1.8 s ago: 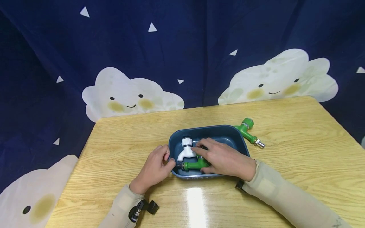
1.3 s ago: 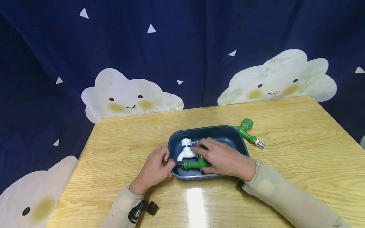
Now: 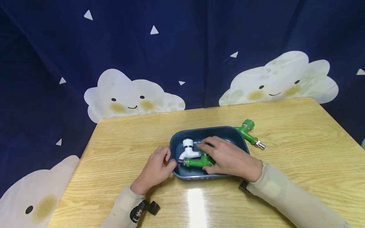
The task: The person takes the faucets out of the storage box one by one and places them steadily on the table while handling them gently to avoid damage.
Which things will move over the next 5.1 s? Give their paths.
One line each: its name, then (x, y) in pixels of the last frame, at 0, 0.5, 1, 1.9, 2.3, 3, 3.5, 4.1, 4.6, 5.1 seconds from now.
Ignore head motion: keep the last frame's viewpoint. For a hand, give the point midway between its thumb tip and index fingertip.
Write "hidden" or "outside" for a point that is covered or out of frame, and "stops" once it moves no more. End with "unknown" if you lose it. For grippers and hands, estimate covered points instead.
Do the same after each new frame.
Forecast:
green faucet: (201, 162) (202, 161) (204, 161) (207, 161) (208, 160) (210, 160) (213, 159) (214, 159) (215, 158) (216, 156)

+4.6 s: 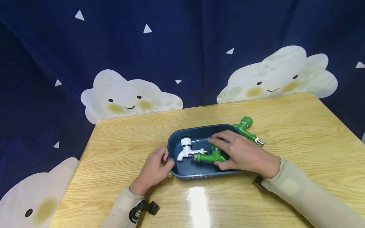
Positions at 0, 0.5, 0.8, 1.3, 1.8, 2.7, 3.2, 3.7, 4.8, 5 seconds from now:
green faucet: (213, 156) (213, 155) (214, 154) (215, 153) (217, 151) (219, 148) (220, 147) (221, 146) stops
right hand: (214, 152) (214, 150) (215, 149) (216, 148) (218, 146) (220, 144) (221, 142) (221, 141) (224, 139) (224, 139)

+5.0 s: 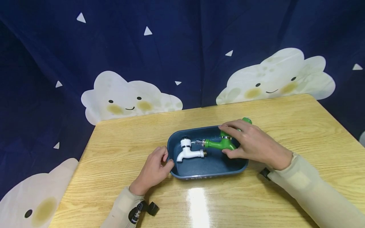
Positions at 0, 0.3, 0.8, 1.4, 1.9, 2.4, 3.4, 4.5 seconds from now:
green faucet: (222, 144) (223, 144) (225, 142) (225, 141) (226, 141) (226, 141) (227, 140) (228, 139)

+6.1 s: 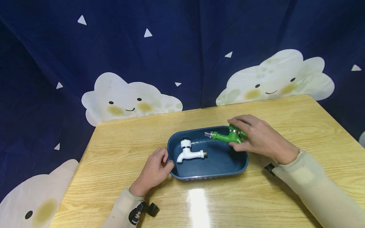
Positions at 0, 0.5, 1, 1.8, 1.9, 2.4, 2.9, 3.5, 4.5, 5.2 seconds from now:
green faucet: (231, 137) (233, 135) (236, 133) (238, 132) (238, 132) (239, 132) (241, 131) (243, 129) (245, 127) (246, 127)
right hand: (231, 133) (234, 132) (237, 129) (239, 128) (239, 128) (241, 128) (242, 127) (245, 125) (247, 124) (248, 123)

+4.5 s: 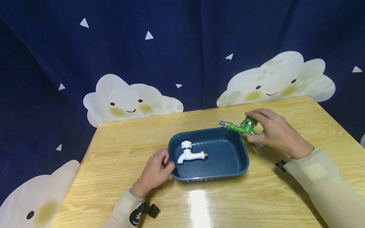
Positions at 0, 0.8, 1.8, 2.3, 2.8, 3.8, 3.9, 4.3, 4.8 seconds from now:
green faucet: (245, 129) (247, 128) (251, 125) (253, 125) (256, 124) (260, 123) stops
right hand: (248, 125) (249, 124) (253, 123) (256, 121) (258, 120) (263, 119) (263, 119) stops

